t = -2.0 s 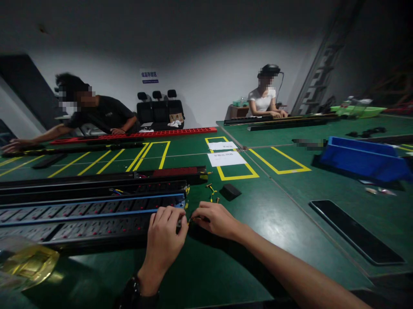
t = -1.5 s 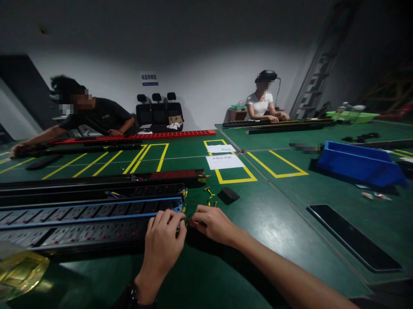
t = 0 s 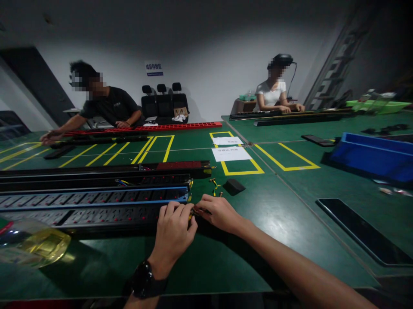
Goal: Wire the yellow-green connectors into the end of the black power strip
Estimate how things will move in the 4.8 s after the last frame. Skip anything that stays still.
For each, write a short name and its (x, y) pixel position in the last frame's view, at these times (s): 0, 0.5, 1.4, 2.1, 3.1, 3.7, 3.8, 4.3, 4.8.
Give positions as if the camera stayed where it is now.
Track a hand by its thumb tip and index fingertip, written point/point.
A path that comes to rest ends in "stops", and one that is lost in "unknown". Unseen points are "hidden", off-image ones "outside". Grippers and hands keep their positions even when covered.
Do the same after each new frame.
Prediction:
left hand: (190, 216)/(194, 208) (190, 214)/(191, 215) stops

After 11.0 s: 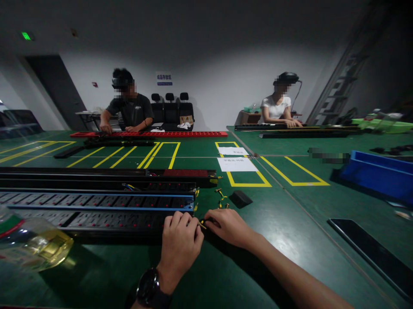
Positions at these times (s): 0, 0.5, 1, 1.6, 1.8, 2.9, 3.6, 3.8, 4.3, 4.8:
right hand: (208, 223)/(206, 223) (208, 222)/(206, 223) (208, 223)/(205, 223) (208, 223)/(205, 223) (208, 223)/(206, 223) (208, 223)/(206, 223) (208, 223)/(206, 223) (208, 223)/(206, 223) (208, 222)/(205, 221) (230, 196)/(231, 200)

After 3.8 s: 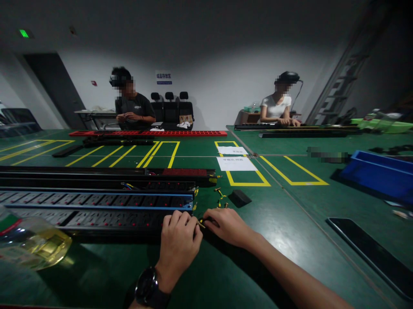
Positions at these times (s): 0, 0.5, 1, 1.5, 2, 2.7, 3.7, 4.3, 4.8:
left hand: (195, 225)/(196, 228) (195, 225)/(197, 227) (194, 225)/(197, 226) (195, 226)/(199, 219) (195, 222)/(198, 213) (194, 220)/(197, 212) (194, 222)/(199, 217) (196, 223)/(201, 221) (195, 223)/(200, 221)
right hand: (207, 222)/(205, 222) (207, 221)/(204, 220) (229, 195)/(230, 200) (234, 191)/(238, 197) (242, 190)/(243, 192) stops

